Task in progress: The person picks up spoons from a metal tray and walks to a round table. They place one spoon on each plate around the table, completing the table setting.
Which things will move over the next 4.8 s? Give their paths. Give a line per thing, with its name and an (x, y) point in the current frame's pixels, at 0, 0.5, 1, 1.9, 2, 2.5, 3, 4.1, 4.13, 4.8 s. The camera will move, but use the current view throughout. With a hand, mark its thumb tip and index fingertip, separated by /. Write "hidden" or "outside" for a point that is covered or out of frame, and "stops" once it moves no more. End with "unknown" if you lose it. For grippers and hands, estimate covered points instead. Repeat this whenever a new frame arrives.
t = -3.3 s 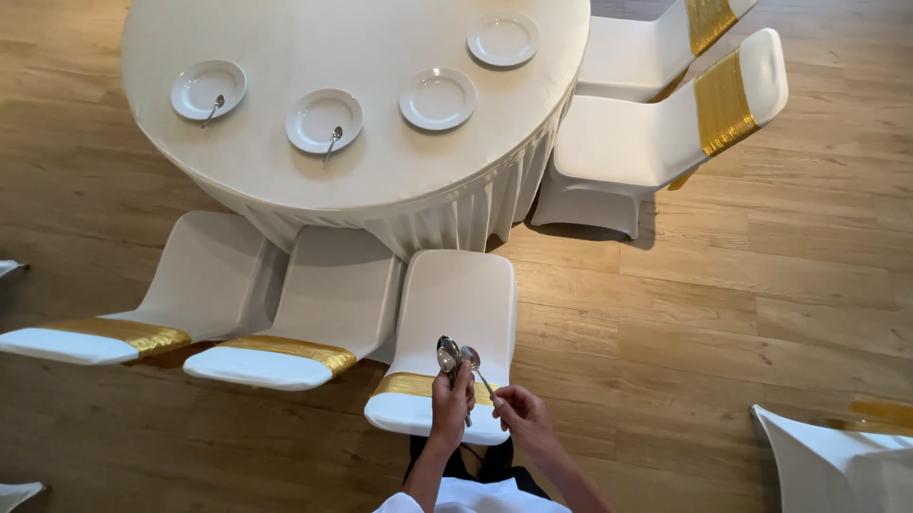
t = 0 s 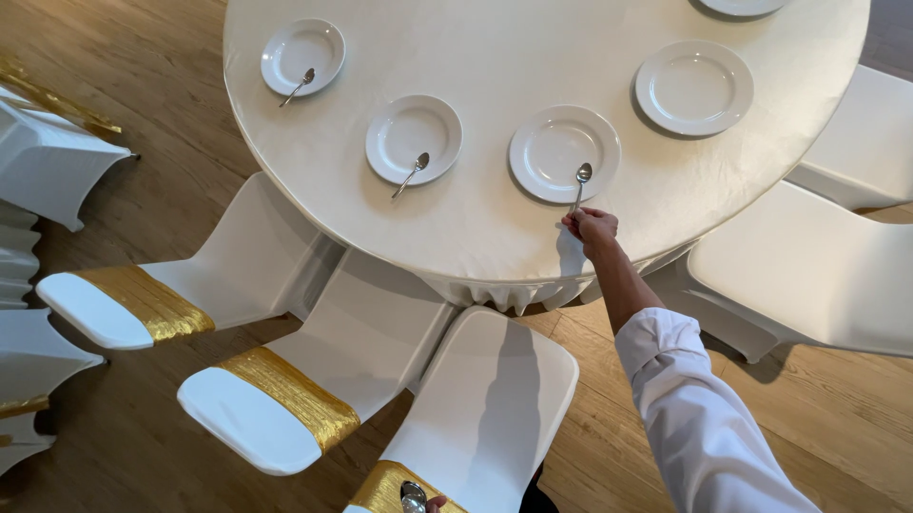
bunch of metal spoons: hidden hidden (425, 486) outside outside outside outside outside outside outside
right hand: (576, 208)/(577, 210) (571, 210)/(574, 210) (582, 417)/(583, 411) outside outside outside outside outside outside outside

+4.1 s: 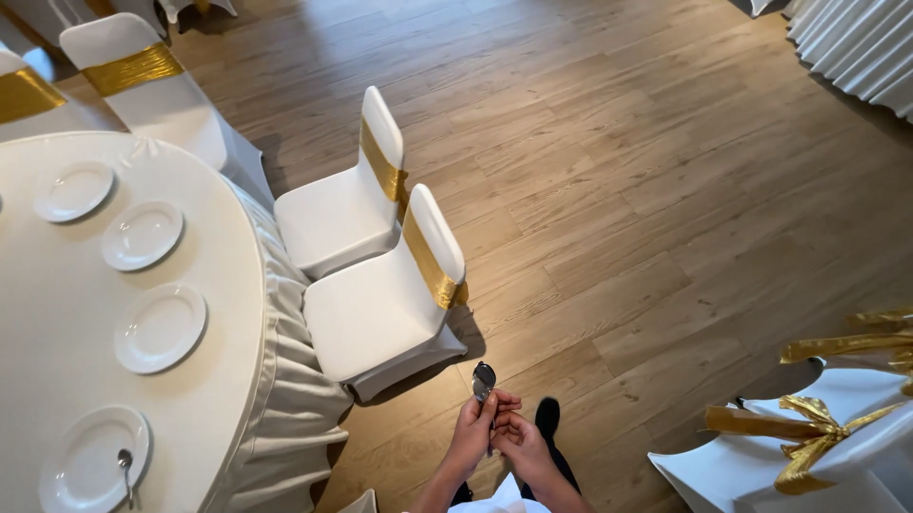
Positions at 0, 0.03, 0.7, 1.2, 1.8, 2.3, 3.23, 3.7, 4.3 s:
bunch of metal spoons: (485, 388) (489, 377) (541, 188) (475, 97) (386, 111) (399, 149) (421, 259) (430, 286) (429, 293)
small metal spoon: hidden hidden hidden hidden hidden (388, 148) (287, 195) (206, 263) (192, 293)
left hand: (494, 394)/(511, 400) (499, 383)/(515, 390) (550, 187)/(562, 190) (483, 94)/(493, 96) (393, 103)/(394, 99) (401, 134)/(392, 139) (414, 251)/(408, 249) (420, 279)/(419, 277) (421, 283)/(419, 284)
right hand: (490, 436)/(494, 430) (493, 424)/(497, 419) (551, 223)/(553, 226) (493, 125)/(496, 127) (417, 120)/(420, 120) (416, 139)/(422, 139) (310, 190)/(309, 192) (228, 254)/(229, 256) (209, 283)/(210, 282)

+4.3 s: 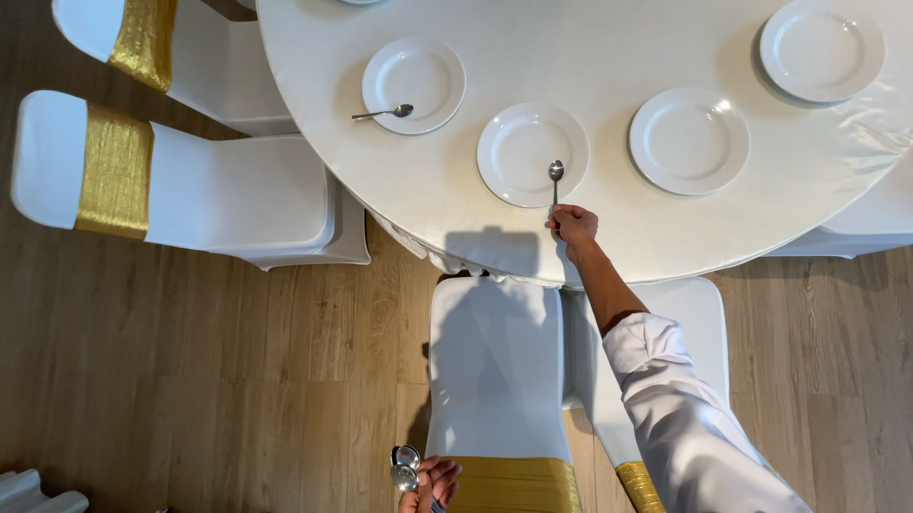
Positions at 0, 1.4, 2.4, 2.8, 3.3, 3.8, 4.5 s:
bunch of metal spoons: (408, 473) (411, 485) outside outside outside outside outside
left hand: (422, 473)/(436, 459) (420, 484)/(439, 467) outside outside outside outside outside
right hand: (557, 208)/(556, 210) (567, 362)/(561, 359) outside outside outside outside outside

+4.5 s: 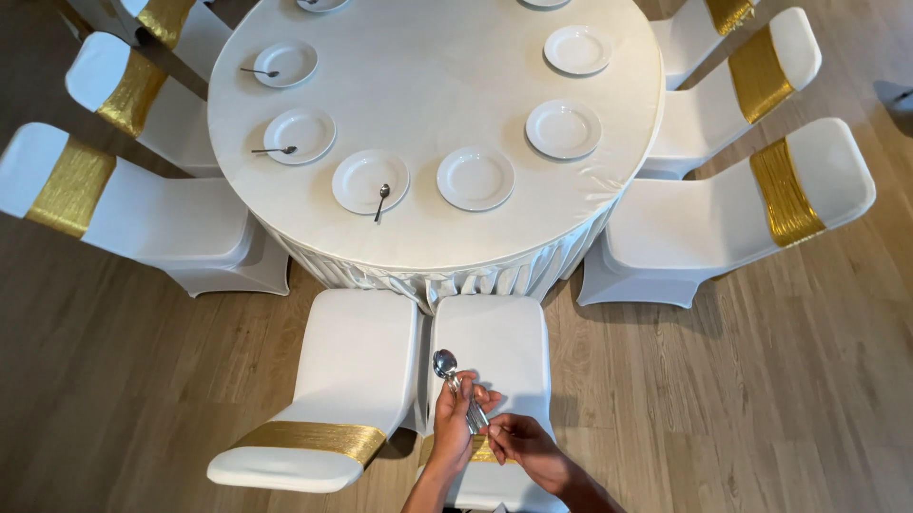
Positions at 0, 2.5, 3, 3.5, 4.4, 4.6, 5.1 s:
bunch of metal spoons: (452, 378) hidden hidden (407, 456) outside outside outside
right hand: (490, 428)/(492, 441) (490, 215)/(489, 219) (501, 289)/(498, 293) (491, 440)/(483, 441) outside outside outside

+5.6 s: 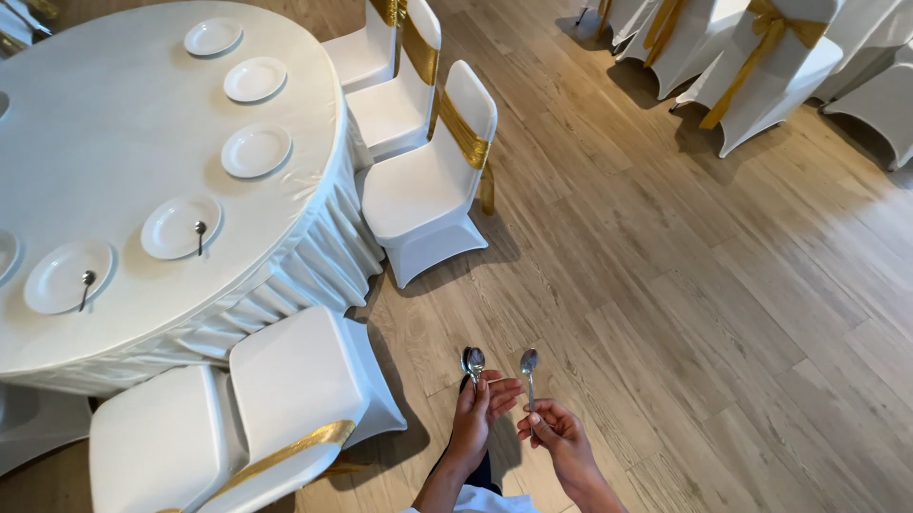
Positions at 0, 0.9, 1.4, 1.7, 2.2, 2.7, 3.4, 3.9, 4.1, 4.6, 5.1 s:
bunch of metal spoons: (474, 368) (538, 158) (573, 89) (555, 62) outside (465, 12) (490, 40) (498, 71) (486, 76) (458, 103) (466, 126)
small metal spoon: (529, 378) (580, 173) (621, 91) (595, 45) outside outside (455, 3) (426, 16) (400, 16) (319, 73) (277, 123)
left hand: (482, 378)/(500, 377) (545, 165)/(557, 168) (583, 93)/(591, 92) (564, 63)/(572, 62) outside (470, 7)/(471, 6) (492, 34)/(484, 33) (499, 63)/(489, 66) (486, 69)/(477, 70) (457, 95)/(450, 99) (466, 118)/(458, 120)
right hand: (529, 415)/(526, 411) (581, 194)/(578, 197) (629, 107)/(626, 111) (605, 57)/(602, 61) (550, 8)/(550, 13) outside/(502, 3) outside/(475, 3) (448, 12)/(451, 15) (423, 11)/(424, 15) (339, 67)/(339, 69) (291, 118)/(296, 115)

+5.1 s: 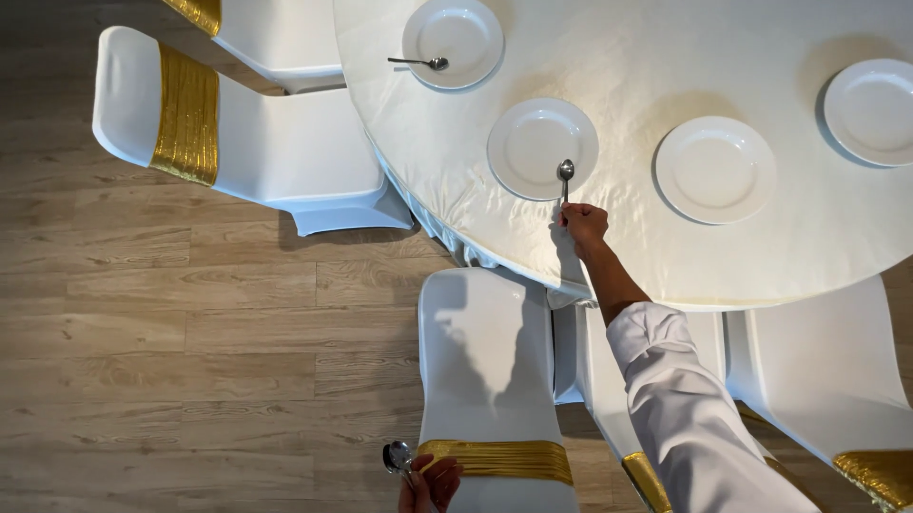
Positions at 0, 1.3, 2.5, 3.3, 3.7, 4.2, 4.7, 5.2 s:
bunch of metal spoons: (401, 463) (403, 466) (430, 460) outside outside outside outside outside
left hand: (413, 472)/(431, 458) (417, 472)/(434, 461) (434, 475)/(459, 461) outside outside outside outside outside
right hand: (564, 205)/(562, 213) (570, 199)/(565, 206) (483, 495)/(477, 507) outside outside outside outside outside

